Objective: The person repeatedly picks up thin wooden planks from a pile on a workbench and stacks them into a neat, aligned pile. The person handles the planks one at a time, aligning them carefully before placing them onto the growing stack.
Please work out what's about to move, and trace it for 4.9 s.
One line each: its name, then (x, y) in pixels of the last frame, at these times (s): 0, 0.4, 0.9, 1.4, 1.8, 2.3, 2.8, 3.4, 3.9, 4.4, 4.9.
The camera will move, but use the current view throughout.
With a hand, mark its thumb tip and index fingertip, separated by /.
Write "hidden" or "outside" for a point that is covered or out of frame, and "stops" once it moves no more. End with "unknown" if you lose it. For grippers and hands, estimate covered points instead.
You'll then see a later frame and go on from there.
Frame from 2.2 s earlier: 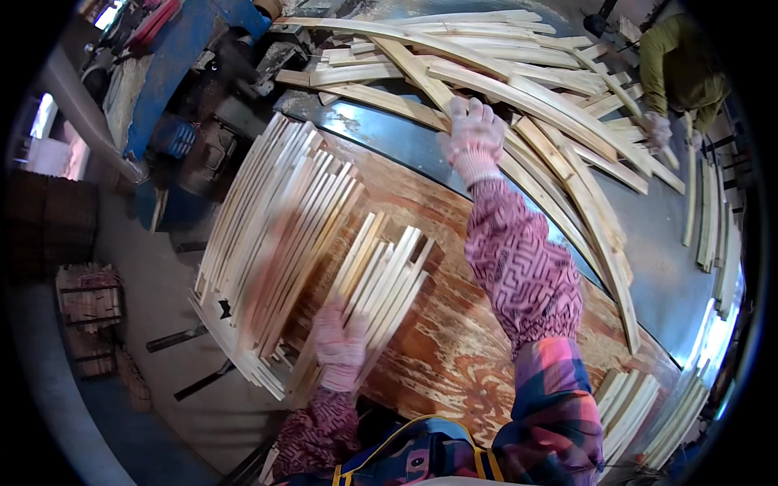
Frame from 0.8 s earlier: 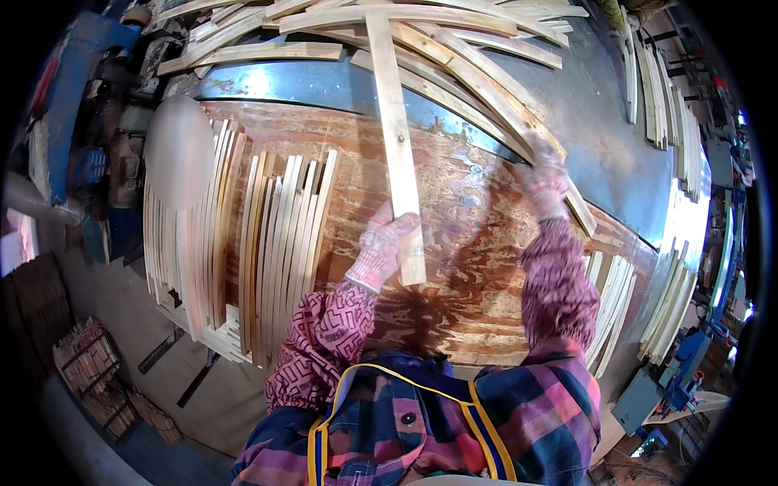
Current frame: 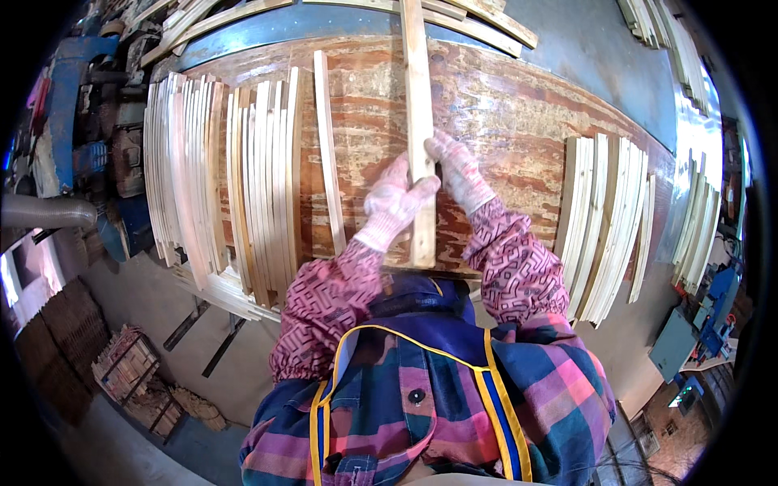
thin wooden plank: (418, 122) (339, 125) (333, 153) stops
thin wooden plank: hidden outside outside (395, 40) (358, 71) (332, 111) (367, 129) (203, 173) (211, 311) (215, 300) hidden
thin wooden plank: hidden hidden outside outside (392, 4) (409, 100) stops
thin wooden plank: hidden hidden outside outside outside outside outside (407, 65) (243, 134) (237, 116) (181, 173)
left hand: (434, 179)/(416, 155) (355, 233)/(332, 207) (456, 128)/(432, 98) (436, 86)/(436, 82) (392, 156)/(387, 137) (360, 205)/(354, 186) (377, 231)/(368, 215) (269, 246)/(251, 233) (243, 315)/(241, 319) (241, 309)/(243, 308) (207, 243)/(191, 228)
right hand: (428, 139)/(421, 134) (493, 48)/(510, 30) (503, 45)/(506, 23) (472, 54)/(466, 41) (452, 48)/(453, 29) (470, 90)/(482, 67) (472, 6)/outside (476, 144)/(475, 113) (323, 163)/(338, 154) (304, 148)/(308, 136) (219, 200)/(224, 195)

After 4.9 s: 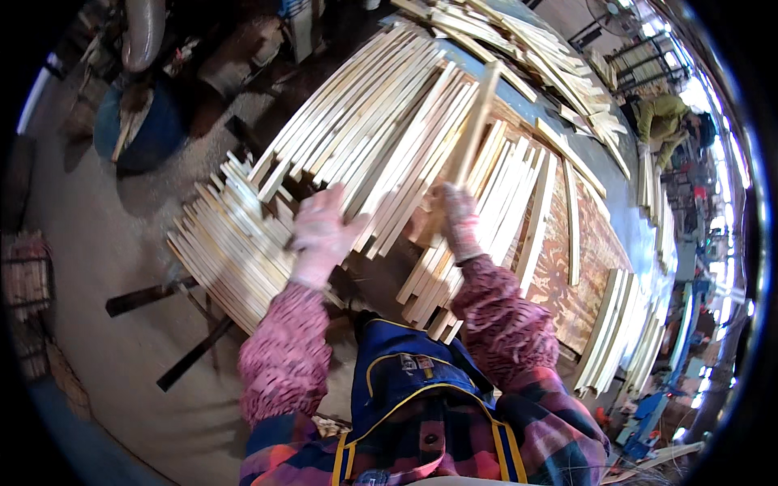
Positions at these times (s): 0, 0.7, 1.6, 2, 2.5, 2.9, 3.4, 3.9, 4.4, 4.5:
thin wooden plank: (535, 219) (535, 219) (504, 212) (484, 213) stops
thin wooden plank: (542, 221) (542, 221) (509, 215) (486, 216) stops
thin wooden plank: (573, 219) (573, 219) (573, 219) (573, 219) (573, 219) (573, 219) (575, 210) (574, 224) (565, 235) (556, 233)
thin wooden plank: (569, 156) (569, 156) (569, 156) (569, 156) (561, 152) (559, 204) (579, 223) (528, 208) (503, 211) (503, 211)
thin wooden plank: (472, 134) (365, 84) (364, 84) hidden hidden hidden hidden hidden hidden hidden
left hand: (362, 217)/(338, 187) (337, 136)/(330, 108) (445, 239)/(429, 215) (470, 255)/(454, 225) (567, 263)/(560, 240) (575, 215)/(569, 228) (573, 256)/(563, 243) (495, 292)/(494, 265) (480, 278)/(477, 250) (505, 271)/(495, 243)
right hand: (444, 186)/(439, 185) (314, 192)/(334, 149) (488, 281)/(505, 272) (575, 231)/(579, 222) (583, 178)/(582, 167) (568, 241)/(569, 233) (557, 259)/(573, 239) (559, 262)/(561, 245) (540, 270)/(537, 267) (532, 274)/(529, 270)

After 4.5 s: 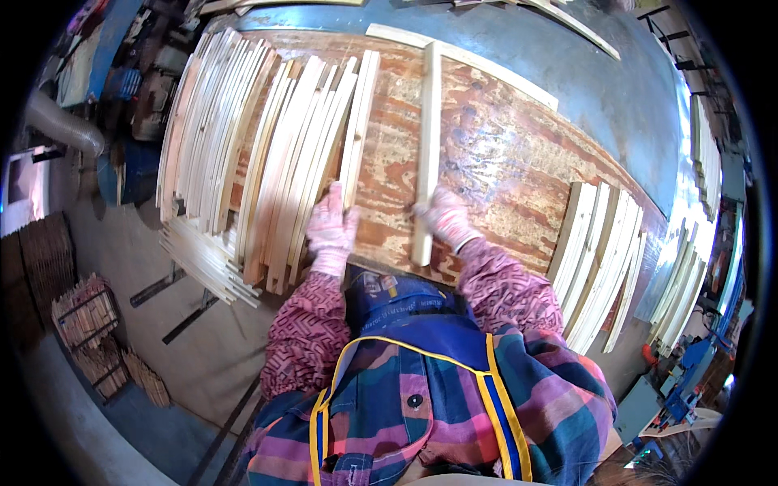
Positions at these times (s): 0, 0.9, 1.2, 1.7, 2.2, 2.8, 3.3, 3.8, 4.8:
thin wooden plank: (429, 152) (404, 114) (404, 114) (404, 114) (404, 114) (404, 114) (404, 114) (404, 114) hidden
thin wooden plank: (468, 58) (486, 67) (487, 117) (563, 129) (568, 248) hidden hidden (572, 228) (572, 228)
thin wooden plank: hidden hidden hidden hidden outside outside outside (448, 77) (380, 117)
left hand: (357, 213)/(334, 185) (384, 205)/(367, 169) (422, 156)/(406, 123) (450, 182)/(446, 172) (386, 177)/(370, 146) (405, 180)/(384, 149) (403, 179)/(383, 154) (463, 119)/(450, 104) (438, 140)/(437, 116)
right hand: (417, 209)/(427, 202) (521, 127)/(502, 134) (492, 175)/(462, 174) (527, 227)/(529, 221) (585, 177)/(606, 167) (388, 4)/outside (450, 16)/(452, 8) (497, 188)/(488, 165) (458, 176)/(455, 155)

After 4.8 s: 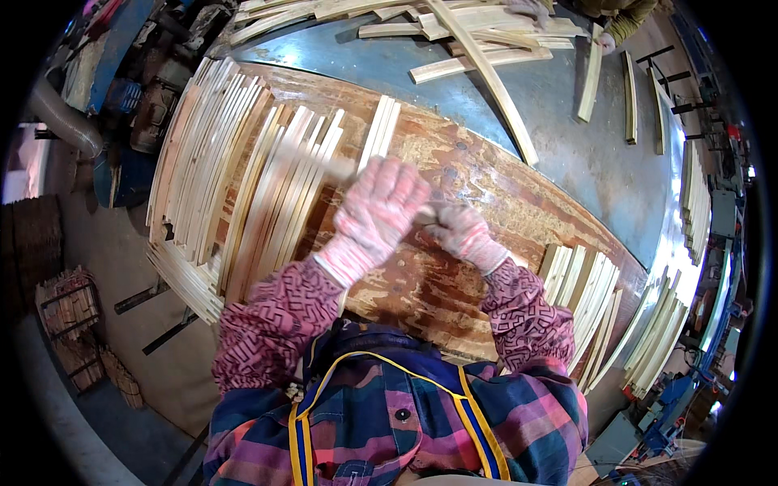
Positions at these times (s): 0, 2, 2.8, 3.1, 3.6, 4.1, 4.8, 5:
thin wooden plank: (359, 179) (384, 220) (463, 146) (394, 167) (402, 150) hidden hidden hidden
thin wooden plank: hidden hidden hidden (337, 3) (386, 16) (412, 103) (399, 162) (398, 139)
thin wooden plank: (474, 63) (474, 63) (474, 63) (474, 63) (474, 63) (491, 60) (484, 174) (484, 174)
left hand: (411, 208)/(413, 184) (381, 224)/(373, 217) (328, 247)/(321, 221) (385, 252)/(363, 211) (390, 226)/(370, 191) (408, 145)/(400, 135) (401, 192)/(389, 181) (394, 205)/(385, 177)
right hand: (431, 237)/(432, 215) (446, 214)/(451, 188) (437, 236)/(443, 219) (383, 275)/(379, 261) (423, 77)/(433, 67) (455, 78)/(448, 61) (441, 201)/(432, 185) (400, 189)/(402, 174)

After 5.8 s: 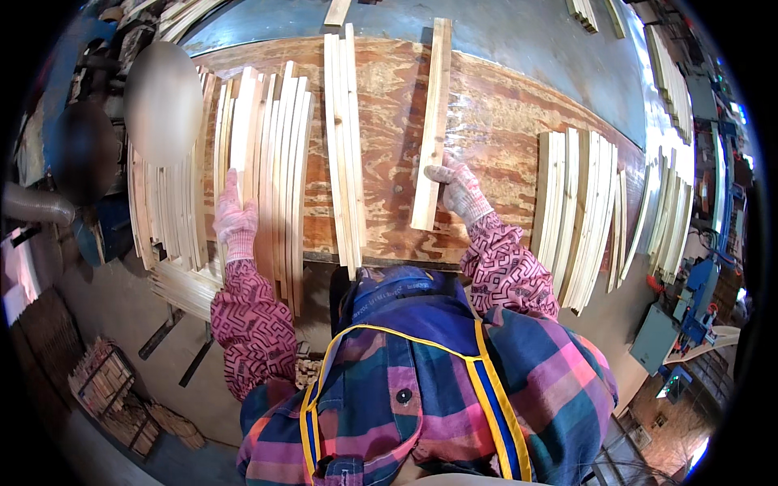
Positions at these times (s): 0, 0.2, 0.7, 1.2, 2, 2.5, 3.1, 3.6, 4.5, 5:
thin wooden plank: (433, 122) (426, 117) (308, 100) (325, 127) (333, 111) hidden hidden hidden hidden hidden
thin wooden plank: hidden hidden outside (437, 37) (465, 202) (444, 124) (429, 134) (416, 141) (367, 86) (367, 86)
thin wooden plank: hidden hidden hidden hidden outside (407, 96) (300, 169) (304, 176) hidden hidden
thin wooden plank: hidden hidden hidden hidden hidden hidden hidden hidden outside (288, 13)
left hand: (247, 202)/(230, 171) (248, 204)/(234, 175) (331, 153)/(293, 131) (316, 115)/(311, 103) (374, 196)/(358, 181) (418, 131)/(408, 120) (310, 258)/(296, 239) (357, 200)/(336, 179) (382, 206)/(367, 180) (383, 214)/(372, 181)
right hand: (428, 169)/(424, 154) (419, 170)/(415, 152) (369, 127)/(367, 112) (439, 80)/(459, 54) (371, 48)/(378, 26) (457, 171)/(459, 153) (436, 148)/(427, 147) (452, 119)/(413, 130) (412, 9)/outside outside

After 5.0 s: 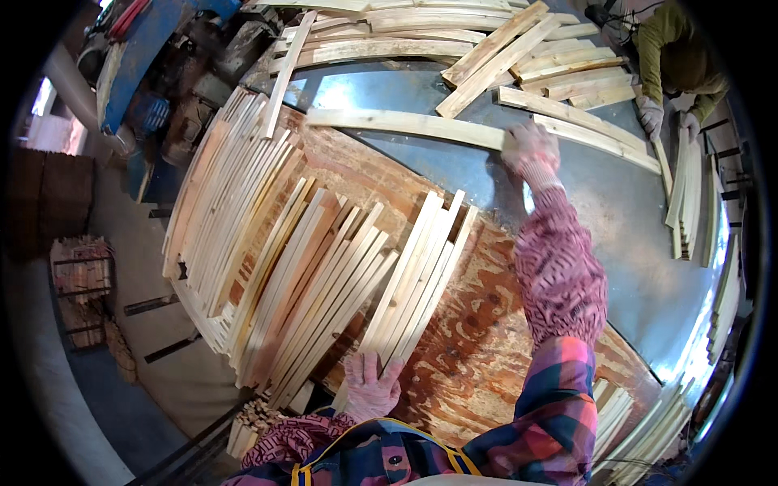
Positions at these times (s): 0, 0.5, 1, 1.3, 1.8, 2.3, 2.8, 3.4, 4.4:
thin wooden plank: (407, 124) (470, 300) (447, 277) hidden hidden hidden hidden hidden hidden
thin wooden plank: hidden hidden (407, 34) (433, 42) (521, 266) (443, 319) hidden hidden hidden
thin wooden plank: (288, 73) (288, 73) (288, 73) (282, 69) (299, 79) (347, 221) (340, 307) (340, 326) hidden
bundle of wooden planks: (417, 282) (417, 282) (417, 282) (417, 282) (417, 282) (417, 282) (410, 303) (420, 364) outside
left hand: (394, 382)/(398, 360) (420, 363)/(397, 322) (417, 352)/(402, 315) (259, 121)/(245, 112) (282, 110)/(288, 114) (326, 351)/(318, 335) (301, 396)/(296, 383) (351, 374)/(353, 355) (576, 467)/(636, 435)
right hand: (510, 145)/(512, 133) (427, 401)/(436, 391) (459, 101)/(493, 67) (520, 113)/(523, 95) (495, 331)/(508, 318) (423, 338)/(459, 313) (369, 322)/(422, 302) (485, 336)/(504, 323) outside/(652, 458)

